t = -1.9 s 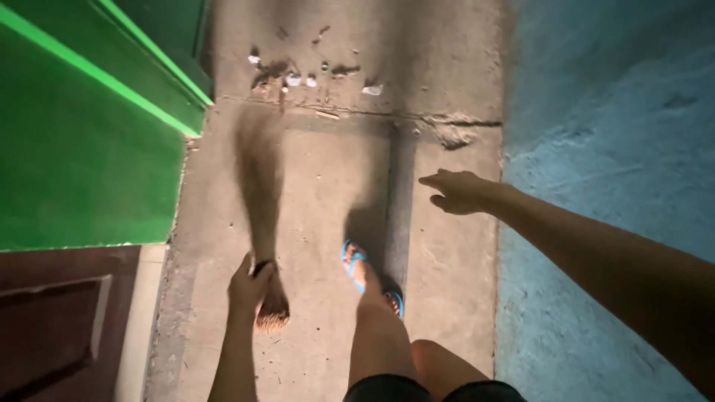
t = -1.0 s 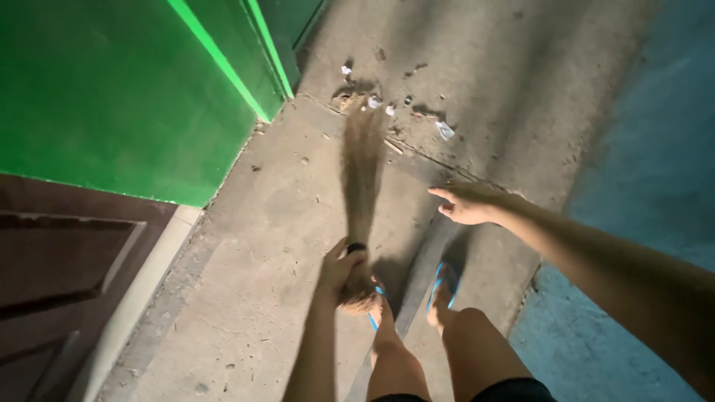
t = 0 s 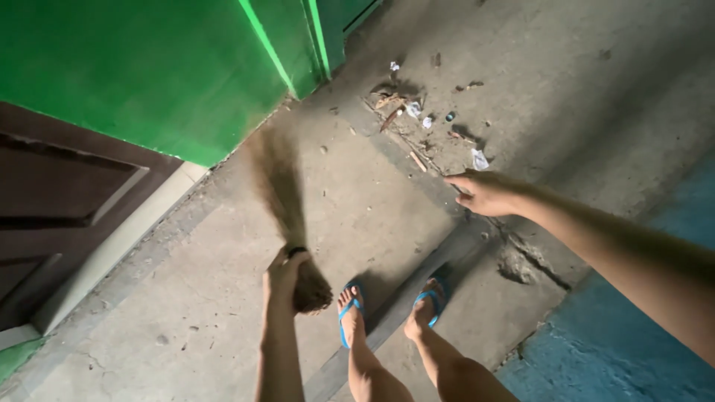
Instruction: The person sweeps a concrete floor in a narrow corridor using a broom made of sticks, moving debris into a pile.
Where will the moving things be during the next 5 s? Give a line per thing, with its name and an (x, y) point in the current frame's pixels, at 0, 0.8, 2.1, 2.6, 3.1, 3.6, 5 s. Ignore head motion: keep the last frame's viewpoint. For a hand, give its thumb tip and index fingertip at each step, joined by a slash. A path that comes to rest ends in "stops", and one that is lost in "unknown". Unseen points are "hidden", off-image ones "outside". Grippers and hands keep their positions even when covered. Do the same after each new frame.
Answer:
stick broom: (287, 214) (314, 207) (349, 268) (349, 261) (387, 293) (462, 202) (408, 170)
short pale wooden stick: (418, 161) (418, 161) (418, 161) (418, 161) (418, 161) (469, 124) (481, 114)
left hand: (303, 253)/(299, 247) (334, 256)/(319, 240) (389, 306)/(384, 299) (366, 320)/(351, 299) (412, 320)/(415, 314) (479, 255)/(465, 242) (434, 180)/(443, 195)
right hand: (458, 200)/(446, 179) (472, 187)/(458, 170) (444, 235)/(430, 212) (469, 247)/(453, 216) (494, 234)/(476, 211) (548, 194)/(524, 170) (555, 133)/(539, 111)

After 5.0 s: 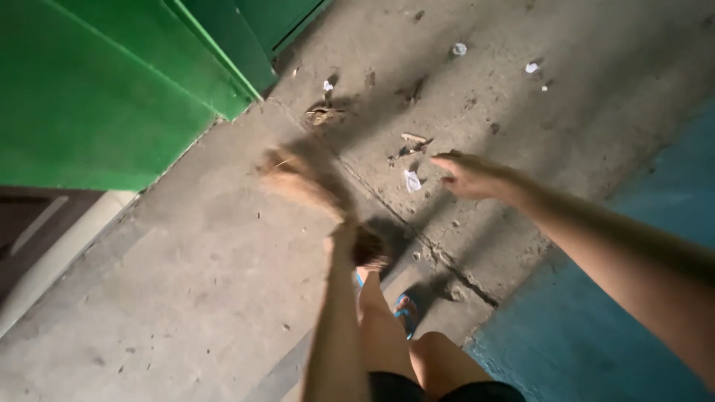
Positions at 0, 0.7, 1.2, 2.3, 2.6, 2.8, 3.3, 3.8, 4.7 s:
stick broom: (326, 203) (303, 167) (374, 120) (389, 61) (386, 104) (457, 81) (357, 147) (478, 118) (474, 180)
clear plastic wrapper: (412, 181) (412, 181) (412, 181) (412, 181) (412, 181) (412, 181) (412, 181) (412, 181) (431, 174)
clump of dry leaves and twigs: (323, 114) (375, 47) (447, 9) stops
left hand: (351, 214)/(361, 226) (321, 199)/(318, 193) (393, 143)/(396, 149) (404, 101)/(391, 90) (425, 128)/(409, 129) (471, 116)/(465, 116) (388, 165)/(382, 169) (484, 152)/(482, 149) (483, 199)/(480, 203)
right hand: (442, 183)/(432, 158) (412, 144)/(400, 121) (434, 129)/(421, 104) (484, 68)/(469, 51) (494, 74)/(477, 50) (500, 78)/(486, 52) (501, 96)/(492, 70) (515, 137)/(514, 106) (522, 208)/(518, 177)

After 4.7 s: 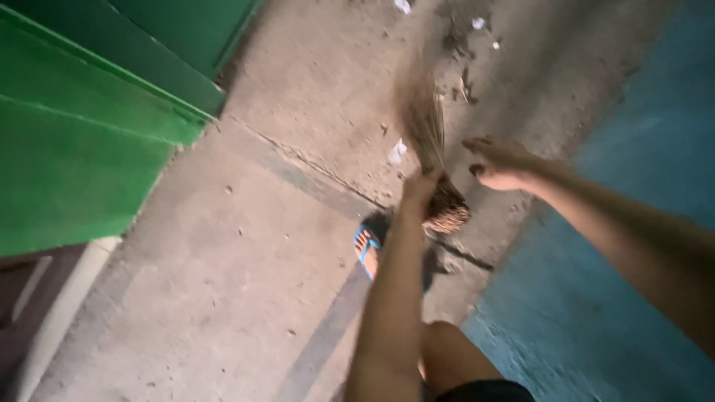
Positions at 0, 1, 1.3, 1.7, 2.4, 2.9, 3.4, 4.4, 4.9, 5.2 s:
stick broom: (429, 151) (441, 167) (370, 205) (433, 228) (391, 214) (471, 136) (392, 182) (402, 103) (391, 211) (393, 97)
clear plastic wrapper: (398, 152) (488, 100) (516, 88) stops
left hand: (441, 169)/(440, 173) (457, 200)/(452, 196) (403, 225)/(392, 221) (455, 226)/(474, 234) (427, 212)/(432, 211) (455, 181)/(446, 159) (345, 206)/(367, 183) (351, 137)/(360, 123) (338, 200)/(342, 198) (353, 119)/(363, 105)
right hand: (471, 171)/(464, 140) (506, 226)/(485, 184) (489, 223)/(478, 187) (519, 236)/(494, 206) (516, 230)/(503, 194) (529, 229)/(523, 192) (472, 237)/(481, 204) (454, 265)/(468, 241) (457, 271)/(470, 249) (453, 273)/(465, 252)

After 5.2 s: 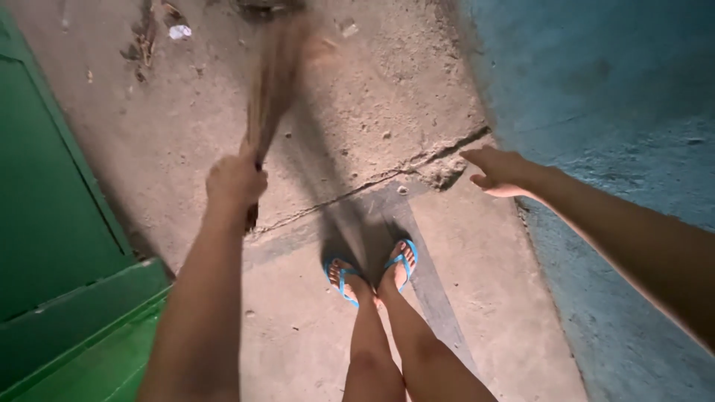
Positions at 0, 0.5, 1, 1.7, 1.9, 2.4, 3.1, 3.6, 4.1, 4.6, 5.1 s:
stick broom: (266, 117) (384, 150) (394, 209) (346, 119) (410, 179) (357, 107) (422, 171) (350, 18) (313, 36) outside outside
left hand: (261, 172)/(254, 152) (335, 212)/(345, 187) (348, 261)/(344, 247) (327, 181)/(326, 156) (356, 259)/(349, 252) (339, 163)/(336, 152) (382, 203)/(388, 192) (327, 74)/(327, 60) (275, 105)/(276, 81) (226, 44)/(222, 30) (295, 27)/(314, 16)
right hand: (473, 180)/(462, 153) (493, 175)/(484, 145) (499, 195)/(490, 168) (496, 185)/(490, 157) (501, 185)/(495, 155) (509, 168)/(502, 140) (517, 145)/(510, 117) (489, 90)/(478, 64) (441, 40)/(433, 17) (424, 34)/(415, 12) outside

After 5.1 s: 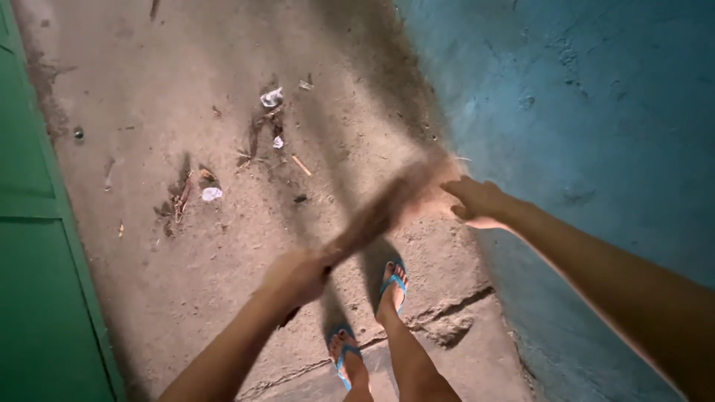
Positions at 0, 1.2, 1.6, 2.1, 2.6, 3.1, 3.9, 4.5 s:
stick broom: (366, 226) (366, 181) (311, 108) (373, 103) (396, 109) (404, 118) (306, 151) (312, 211)
left hand: (322, 273)/(339, 256) (324, 214)/(334, 205) (319, 153)/(313, 139) (381, 145)/(375, 139) (400, 146)/(390, 142) (410, 161)/(391, 151) (308, 195)/(305, 190) (272, 272)/(274, 267)
right hand: (455, 212)/(443, 186) (423, 120)/(411, 99) (425, 108)/(414, 90) (413, 108)/(405, 91) (437, 110)/(429, 94) (451, 107)/(441, 88) (429, 124)/(415, 109) (392, 124)/(380, 108)

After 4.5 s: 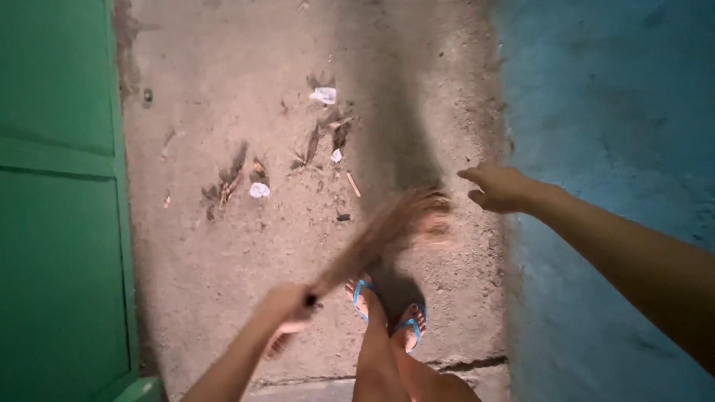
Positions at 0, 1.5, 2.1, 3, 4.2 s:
stick broom: (360, 255) (289, 242) (324, 270) (353, 230) (395, 207)
left hand: (308, 309)/(309, 300) (335, 295)/(299, 288) (347, 256)/(352, 256) (393, 216)/(387, 221) (416, 180)/(414, 182)
right hand: (471, 197)/(461, 172) (391, 63)/(361, 58) (399, 87)/(370, 83) (358, 31)/(327, 38) (373, 24)/(342, 35)

